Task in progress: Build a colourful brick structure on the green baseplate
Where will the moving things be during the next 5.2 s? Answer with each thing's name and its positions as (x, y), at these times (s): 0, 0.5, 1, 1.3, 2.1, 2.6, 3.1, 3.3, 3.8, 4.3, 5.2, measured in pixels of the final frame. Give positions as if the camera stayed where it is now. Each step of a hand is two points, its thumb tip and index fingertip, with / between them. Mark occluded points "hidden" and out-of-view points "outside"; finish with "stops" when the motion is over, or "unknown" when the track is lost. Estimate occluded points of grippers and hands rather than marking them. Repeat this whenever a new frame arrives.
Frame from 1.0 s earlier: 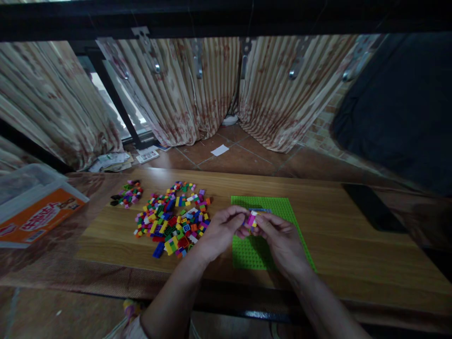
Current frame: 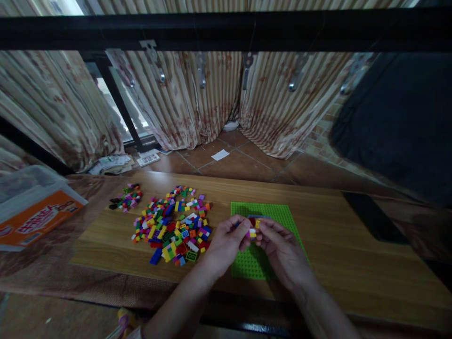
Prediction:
small clump of pink, white and yellow bricks: (252, 233) (238, 226) (238, 227) (238, 226) (238, 227) (238, 227) (242, 226) (245, 230) (248, 229) (246, 235) hidden
small yellow brick: (257, 224) (261, 214) (258, 217) (257, 216) (249, 215) stops
dark blue brick: hidden hidden hidden hidden hidden hidden hidden hidden (231, 223) (233, 227) (214, 226)
left hand: (253, 220)/(250, 232) (241, 215)/(238, 225) (242, 216)/(238, 226) (241, 216)/(237, 226) (240, 215)/(236, 226) (241, 216)/(237, 226) (244, 217)/(244, 223) (249, 220)/(249, 226) (250, 219)/(249, 224) (251, 223)/(253, 229) (215, 234)/(224, 229)
right hand: (261, 225)/(258, 224) (266, 214)/(259, 213) (263, 216)/(256, 216) (260, 216)/(254, 215) (254, 217)/(247, 216) (254, 216)/(246, 216) (252, 226)/(248, 220) (247, 229)/(245, 227) (250, 227)/(247, 226) (249, 231)/(247, 231) (228, 244)/(220, 245)

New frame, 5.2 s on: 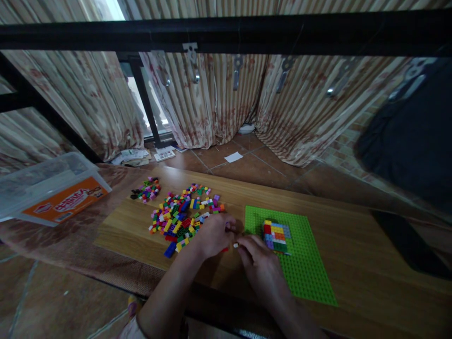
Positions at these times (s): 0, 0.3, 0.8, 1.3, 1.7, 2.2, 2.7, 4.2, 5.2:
left hand: (229, 235)/(238, 231) (227, 234)/(238, 226) (204, 210)/(211, 209) (198, 221)/(207, 214) (196, 220)/(205, 216) (211, 227)/(219, 223) (226, 221)/(230, 224) (217, 222)/(218, 226) (276, 231)/(272, 235)
right hand: (242, 247)/(234, 247) (245, 249)/(237, 246) (243, 251)/(236, 250) (242, 253)/(235, 252) (242, 253)/(236, 252) (242, 253)/(235, 252) (246, 251)/(236, 249) (233, 255)/(227, 252) (273, 235)/(267, 231)

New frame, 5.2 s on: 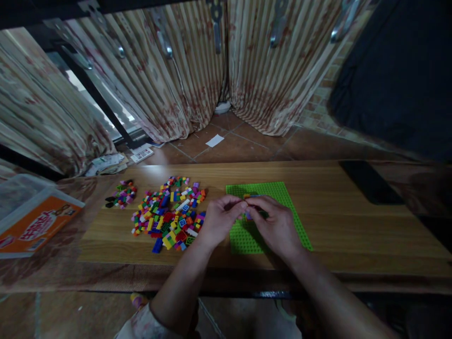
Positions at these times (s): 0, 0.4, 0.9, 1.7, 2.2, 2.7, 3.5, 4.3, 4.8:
small lilac brick: hidden hidden hidden hidden hidden (217, 230) (217, 233) (253, 195) (253, 197)
left hand: (250, 203)/(248, 208) (238, 197)/(241, 196) (243, 198)/(247, 194) (245, 197)/(248, 195) (245, 198)/(248, 195) (218, 186)/(221, 182) (215, 190)/(219, 185) (239, 207)/(243, 193) (241, 209)/(248, 193)
right hand: (248, 207)/(243, 206) (254, 200)/(252, 201) (251, 199)/(250, 199) (253, 195)/(248, 196) (252, 195)/(248, 197) (260, 193)/(255, 192) (218, 236)/(215, 233) (256, 197)/(254, 196) (254, 198)/(252, 196)

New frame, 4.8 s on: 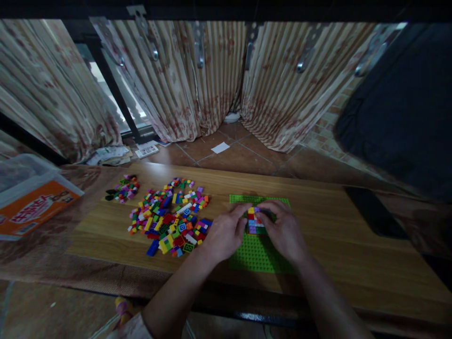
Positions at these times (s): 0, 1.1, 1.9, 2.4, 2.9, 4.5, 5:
left hand: (244, 221)/(253, 205) (240, 229)/(260, 212) (241, 229)/(258, 211) (223, 206)/(233, 191) (180, 195)/(186, 194) (199, 212)/(207, 205) unknown
right hand: (258, 212)/(256, 209) (260, 206)/(256, 207) (260, 206)/(254, 208) (271, 202)/(264, 203) (273, 205)/(268, 205) stops

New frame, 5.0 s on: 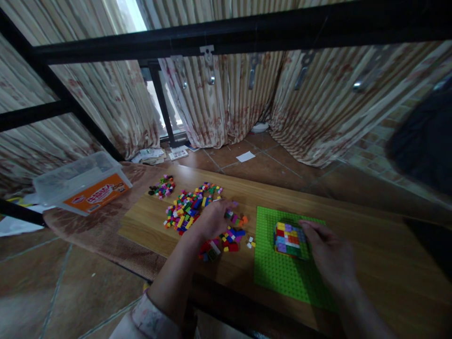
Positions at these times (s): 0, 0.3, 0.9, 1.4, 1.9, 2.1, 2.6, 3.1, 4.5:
small clump of green, pink and white bricks: hidden (247, 217) (275, 234) (279, 236) (276, 235) (279, 231) (275, 232) (268, 241) (264, 241)
right hand: (304, 225)/(299, 223) (301, 229)/(295, 225) (275, 241)/(274, 233) (280, 241)/(280, 236) (283, 236)/(281, 233) (289, 233)/(286, 228) (286, 235)/(282, 227) (280, 241)/(278, 229) (276, 243)/(274, 228)

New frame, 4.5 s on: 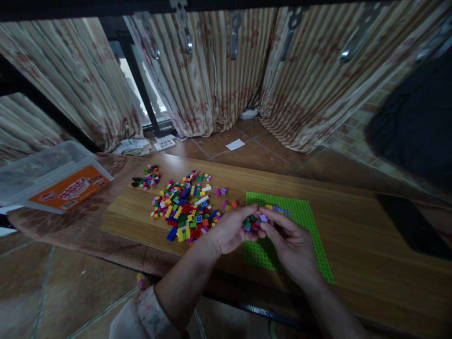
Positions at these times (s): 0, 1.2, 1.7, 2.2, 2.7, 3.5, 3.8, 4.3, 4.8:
small clump of green, pink and white bricks: (251, 224) (241, 212) (230, 206) (224, 206) hidden hidden hidden hidden hidden
small lilac brick: (263, 218) (278, 215) (245, 228) (239, 225) (237, 228) (239, 231) (239, 231) hidden hidden
small orange brick: (234, 204) (234, 204) (234, 204) (234, 204) (234, 204) (231, 199) (229, 197) (271, 213) (288, 204)
left hand: (260, 205)/(266, 219) (243, 200)/(250, 201) (226, 187)/(239, 196) (221, 185)/(231, 194) (215, 193)/(215, 189) (233, 200)/(235, 200) (231, 199)/(234, 200) (273, 215)/(272, 212) (261, 212)/(262, 205)
right hand: (262, 225)/(260, 211) (279, 219)/(277, 211) (247, 233)/(242, 229) (240, 232)/(238, 228) (241, 234)/(238, 228) (245, 237)/(238, 233) (249, 236)/(242, 234) (268, 220)/(266, 209) (288, 208)/(284, 202)

